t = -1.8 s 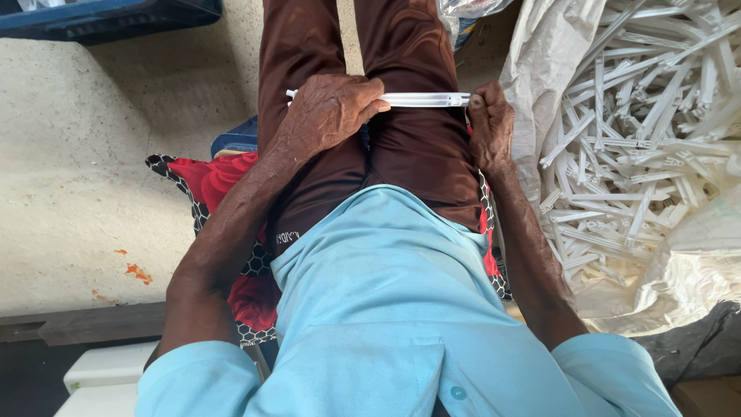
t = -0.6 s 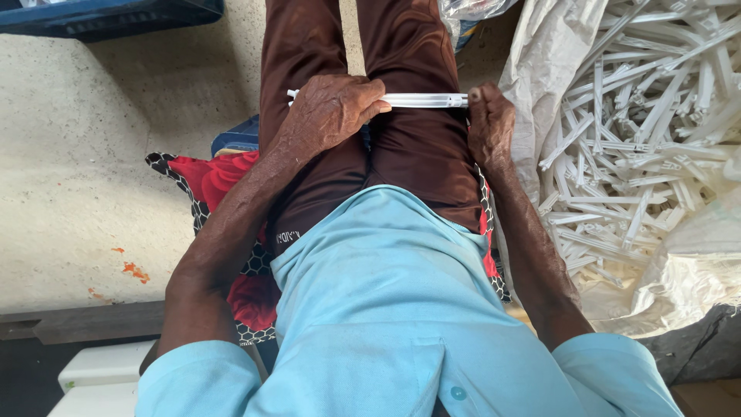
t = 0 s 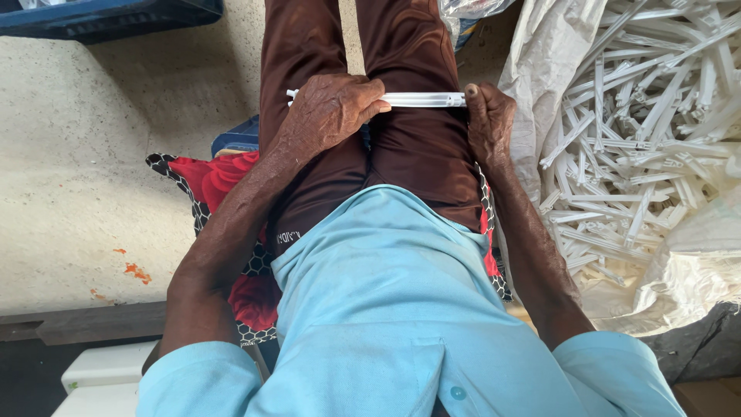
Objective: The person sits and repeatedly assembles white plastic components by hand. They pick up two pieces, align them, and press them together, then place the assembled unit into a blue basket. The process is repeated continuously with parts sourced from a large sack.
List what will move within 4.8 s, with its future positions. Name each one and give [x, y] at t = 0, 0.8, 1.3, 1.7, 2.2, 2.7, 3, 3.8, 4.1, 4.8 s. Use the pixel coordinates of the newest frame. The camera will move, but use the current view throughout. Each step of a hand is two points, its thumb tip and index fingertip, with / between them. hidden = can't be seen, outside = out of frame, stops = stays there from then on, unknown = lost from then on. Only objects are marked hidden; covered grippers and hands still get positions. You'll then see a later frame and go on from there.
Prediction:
long white plastic lever: [376, 100] [375, 98] [237, 3] hidden hidden hidden hidden hidden hidden hidden
long white plastic lever: hidden hidden hidden hidden [567, 163] [580, 119] [421, 49] [363, 96] [368, 95] [367, 90]
small white plastic pin: hidden hidden hidden hidden hidden hidden hidden [493, 109] [480, 95] [467, 94]
left hand: [390, 108]/[367, 100] [391, 109]/[367, 100] [224, 27]/[209, 29] unknown
right hand: [470, 84]/[476, 111] [469, 83]/[475, 117] [534, 99]/[527, 110] [624, 138]/[606, 141] [564, 167]/[561, 184] [552, 159]/[532, 167] [411, 135]/[400, 140] [505, 105]/[498, 97] [485, 94]/[487, 80] [482, 89]/[483, 89]

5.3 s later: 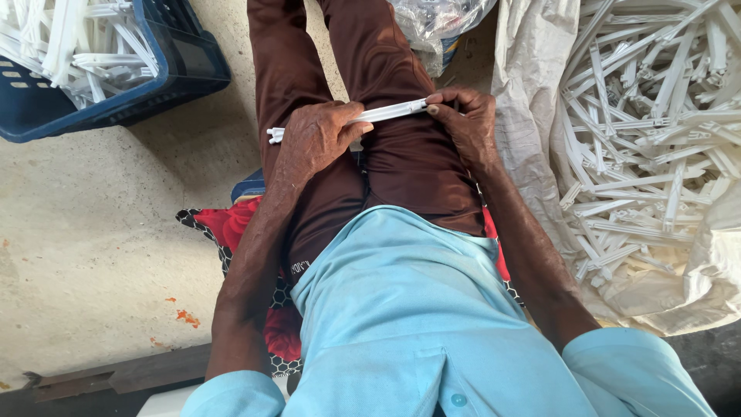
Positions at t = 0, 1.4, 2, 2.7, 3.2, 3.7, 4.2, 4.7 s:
long white plastic lever: hidden hidden hidden [616, 120] [417, 156] [376, 146] [383, 140] [381, 138]
small white plastic pin: hidden hidden hidden hidden hidden [508, 122] [488, 120] [466, 119]
left hand: [376, 125]/[353, 123] [287, 59]/[262, 18] [332, 108]/[301, 65] [348, 101]/[320, 62] [457, 174]/[443, 156] [401, 148]/[386, 136] [409, 144]/[390, 140] [410, 144]/[393, 134]
right hand: [430, 106]/[433, 97] [599, 165]/[587, 172] [598, 169]/[600, 166] [587, 159]/[587, 165] [492, 138]/[482, 145] [514, 117]/[512, 112] [497, 113]/[497, 114] [472, 119]/[474, 111]

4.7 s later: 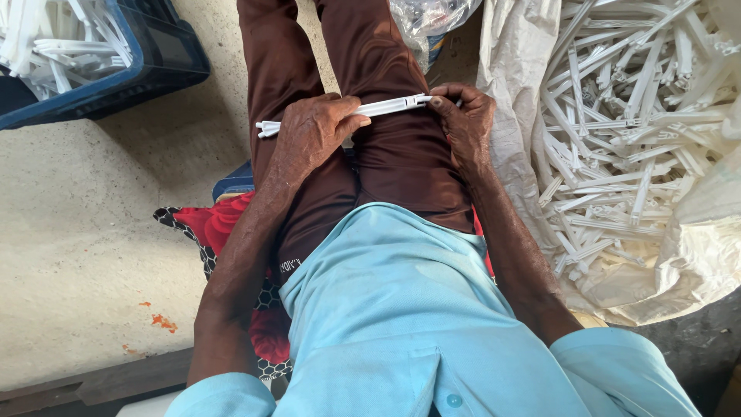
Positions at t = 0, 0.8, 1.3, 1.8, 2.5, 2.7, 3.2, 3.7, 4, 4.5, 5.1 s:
left hand: [370, 120]/[353, 111] [372, 124]/[354, 116] [369, 126]/[352, 118] [370, 127]/[354, 117] [372, 128]/[356, 116] [373, 128]/[356, 118] [369, 122]/[347, 122] stops
right hand: [432, 99]/[434, 92] [428, 94]/[432, 104] [431, 98]/[437, 115] [430, 99]/[435, 105] [433, 100]/[440, 116] [436, 95]/[441, 117] [433, 100]/[439, 111] [433, 105]/[439, 111] [435, 96]/[443, 121] [436, 94]/[444, 116] [439, 101]/[444, 114]

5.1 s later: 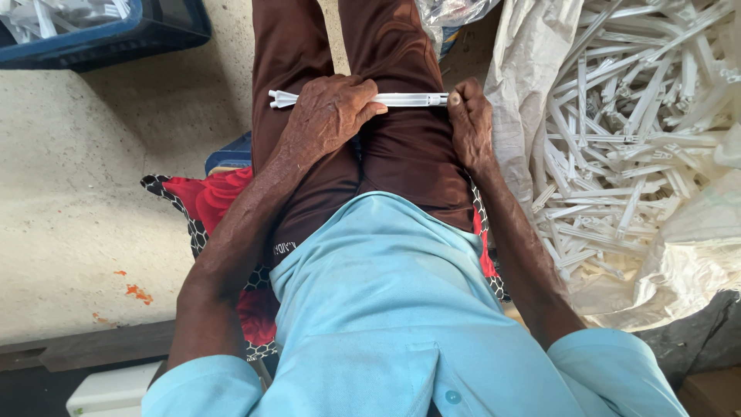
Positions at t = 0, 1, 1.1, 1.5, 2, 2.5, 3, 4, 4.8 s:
long white plastic lever: [358, 100] [357, 97] [357, 98] [357, 97] [355, 98] [276, 30] hidden hidden hidden
long white plastic lever: hidden hidden hidden hidden hidden hidden hidden [592, 182] [386, 119]
left hand: [388, 109]/[361, 105] [389, 109]/[360, 103] [389, 108]/[360, 106] [388, 108]/[358, 104] [386, 109]/[360, 101] [281, 42]/[266, 43] unknown
right hand: [456, 92]/[458, 106] [450, 89]/[458, 105] [449, 81]/[456, 109] [453, 84]/[456, 105] [448, 79]/[457, 110] [536, 121]/[535, 136] [599, 170]/[589, 167] [579, 181]/[585, 177] [441, 63]/[425, 66]

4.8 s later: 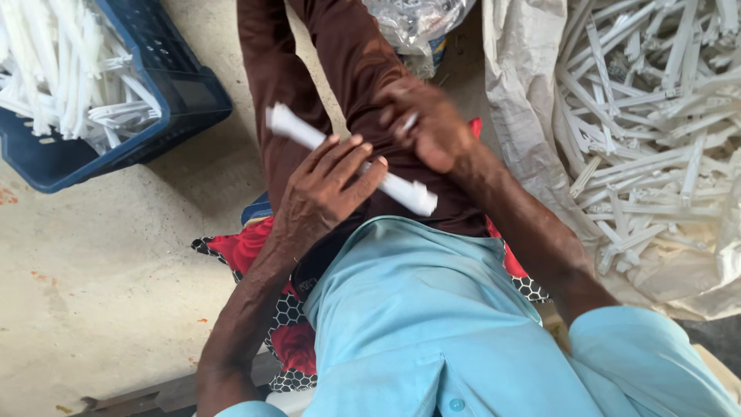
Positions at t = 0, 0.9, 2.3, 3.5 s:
long white plastic lever: [351, 160] [344, 140] [348, 140] [356, 135]
small white plastic pin: [409, 123] [454, 111] [426, 111] hidden
left hand: [373, 175]/[386, 155] [375, 137]/[361, 126] [381, 141]/[365, 134] [373, 144]/[366, 139]
right hand: [398, 96]/[385, 102] [462, 101]/[457, 93] [429, 103]/[435, 104] [442, 98]/[431, 94]

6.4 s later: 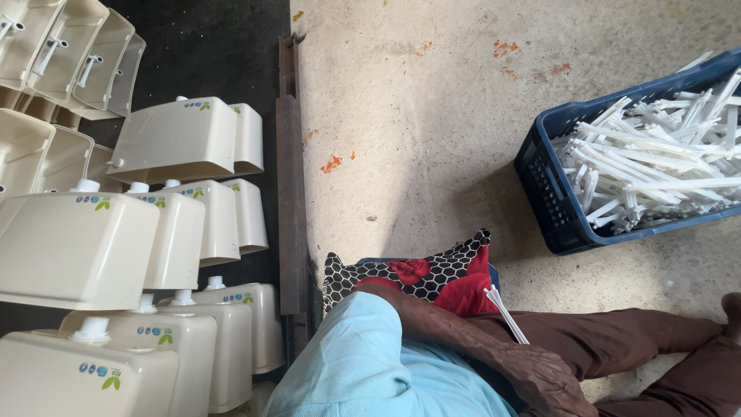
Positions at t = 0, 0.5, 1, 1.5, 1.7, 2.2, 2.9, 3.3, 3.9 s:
long white plastic lever: [530, 353] [530, 345] [534, 341] [551, 356] [554, 351] [571, 365] [566, 349] stops
left hand: outside/[566, 413] [565, 398]/[565, 395] [567, 393]/[570, 389] [571, 413]/[575, 410] [574, 416]/[603, 414] outside/[590, 406] outside/[580, 394] stops

